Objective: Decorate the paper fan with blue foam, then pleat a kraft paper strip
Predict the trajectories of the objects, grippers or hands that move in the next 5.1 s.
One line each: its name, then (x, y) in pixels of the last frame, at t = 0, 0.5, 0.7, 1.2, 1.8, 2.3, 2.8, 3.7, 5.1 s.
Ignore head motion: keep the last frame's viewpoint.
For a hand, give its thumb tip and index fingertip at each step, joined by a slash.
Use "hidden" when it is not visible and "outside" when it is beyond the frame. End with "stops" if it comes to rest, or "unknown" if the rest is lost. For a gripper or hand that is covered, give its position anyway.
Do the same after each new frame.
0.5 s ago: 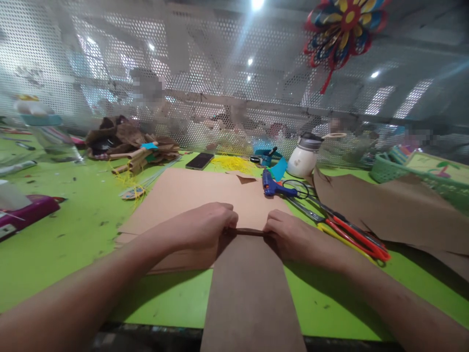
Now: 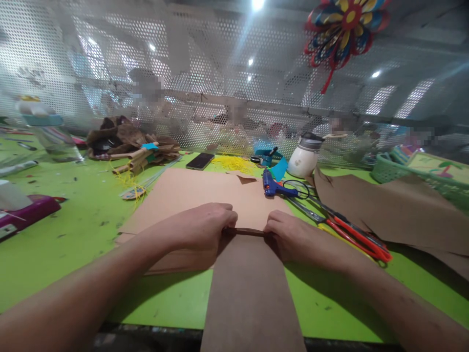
brown kraft paper strip: (249, 289) (248, 291) (248, 288) (250, 289) (254, 281) (262, 278) (255, 276) (252, 279) (258, 280)
left hand: (224, 237)/(226, 239) (223, 235)/(227, 237) (230, 229)/(226, 234) (237, 237)/(237, 237) (226, 228)/(236, 227) (252, 217)/(240, 237) (255, 224)/(244, 239) (254, 230)/(255, 235) (239, 225)/(230, 234)
right hand: (271, 239)/(267, 241) (271, 237)/(268, 242) (266, 236)/(267, 240) (260, 231)/(263, 236) (270, 230)/(262, 233) (270, 225)/(259, 218) (270, 220)/(261, 213) (260, 225)/(259, 236) (272, 217)/(267, 229)

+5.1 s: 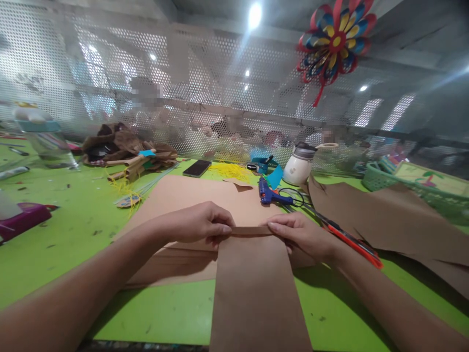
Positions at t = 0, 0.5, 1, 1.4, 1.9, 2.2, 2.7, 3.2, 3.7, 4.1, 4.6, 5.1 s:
brown kraft paper strip: (256, 290) (293, 285) (224, 282) (253, 298) (248, 293) (250, 295) (247, 296) (247, 299) (247, 298) (246, 298) (245, 297) (252, 289)
left hand: (236, 234)/(228, 243) (255, 248)/(257, 255) unknown

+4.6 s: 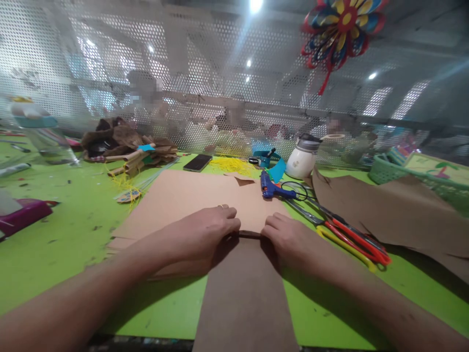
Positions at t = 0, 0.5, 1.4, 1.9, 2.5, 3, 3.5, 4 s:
brown kraft paper strip: (245, 291) (252, 285) (262, 280) (257, 283) (254, 285) (253, 285) (245, 287) (262, 289)
left hand: (235, 238)/(232, 244) (246, 221)/(222, 234) (260, 224)/(245, 240) (253, 228)/(247, 241) (253, 236)/(245, 246) (246, 235)/(235, 246) (242, 233)/(230, 242) (241, 231)/(231, 240)
right hand: (271, 240)/(269, 245) (264, 232)/(260, 238) (272, 223)/(261, 204) (264, 222)/(264, 230) (262, 234)/(263, 241) (268, 232)/(273, 243) (264, 231)/(272, 244) (270, 220)/(280, 230)

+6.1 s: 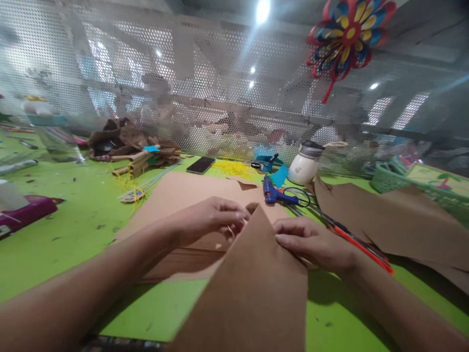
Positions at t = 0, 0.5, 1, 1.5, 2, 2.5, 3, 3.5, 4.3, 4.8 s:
brown kraft paper strip: (255, 286) (258, 297) (249, 296) (254, 299) (255, 299) (256, 303) (258, 297) (252, 295) stops
left hand: (248, 217)/(253, 223) (253, 240)/(251, 244) (246, 238)/(244, 241) (243, 242)/(243, 247) (233, 244)/(240, 248) (248, 238)/(239, 247) (239, 242)/(235, 248) (232, 240)/(234, 246) (231, 246)/(234, 250) (225, 241)/(236, 243)
right hand: (276, 239)/(263, 243) (261, 236)/(257, 246) (259, 242)/(255, 241) (259, 242)/(259, 246) (267, 243)/(267, 247) (255, 242)/(265, 247) (268, 245)/(264, 250) (265, 245)/(265, 246) (274, 249)/(269, 251) (274, 245)/(271, 254)

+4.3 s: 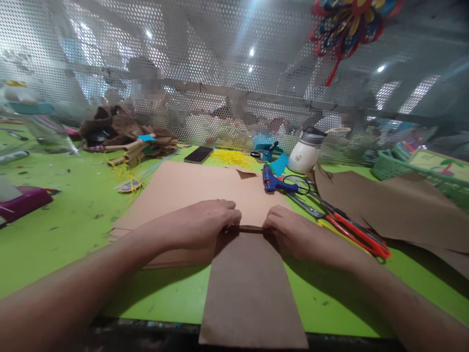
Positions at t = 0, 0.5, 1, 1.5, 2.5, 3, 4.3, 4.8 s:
brown kraft paper strip: (251, 284) (251, 282) (258, 270) (256, 266) (255, 266) (255, 272) (255, 277) (257, 278)
left hand: (229, 233)/(232, 237) (223, 229)/(234, 230) (253, 217)/(234, 235) (253, 223)/(245, 236) (258, 227)/(252, 239) (255, 226)/(249, 237) (249, 231)/(244, 243) (253, 236)/(239, 247)

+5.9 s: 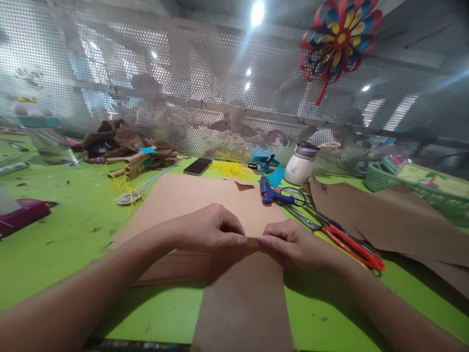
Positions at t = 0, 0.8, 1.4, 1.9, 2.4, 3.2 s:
brown kraft paper strip: (244, 294) (247, 296) (255, 293) (292, 286) (243, 280) (253, 287)
left hand: (243, 243)/(242, 247) (246, 245)/(236, 252) (236, 242)/(241, 244) (255, 261)/(261, 257) (245, 217)/(246, 224) (242, 236)/(241, 239)
right hand: (260, 240)/(272, 256) (264, 242)/(281, 259) (275, 226)/(281, 249) (272, 251)/(262, 250) (272, 237)/(264, 238) (254, 239)/(253, 240)

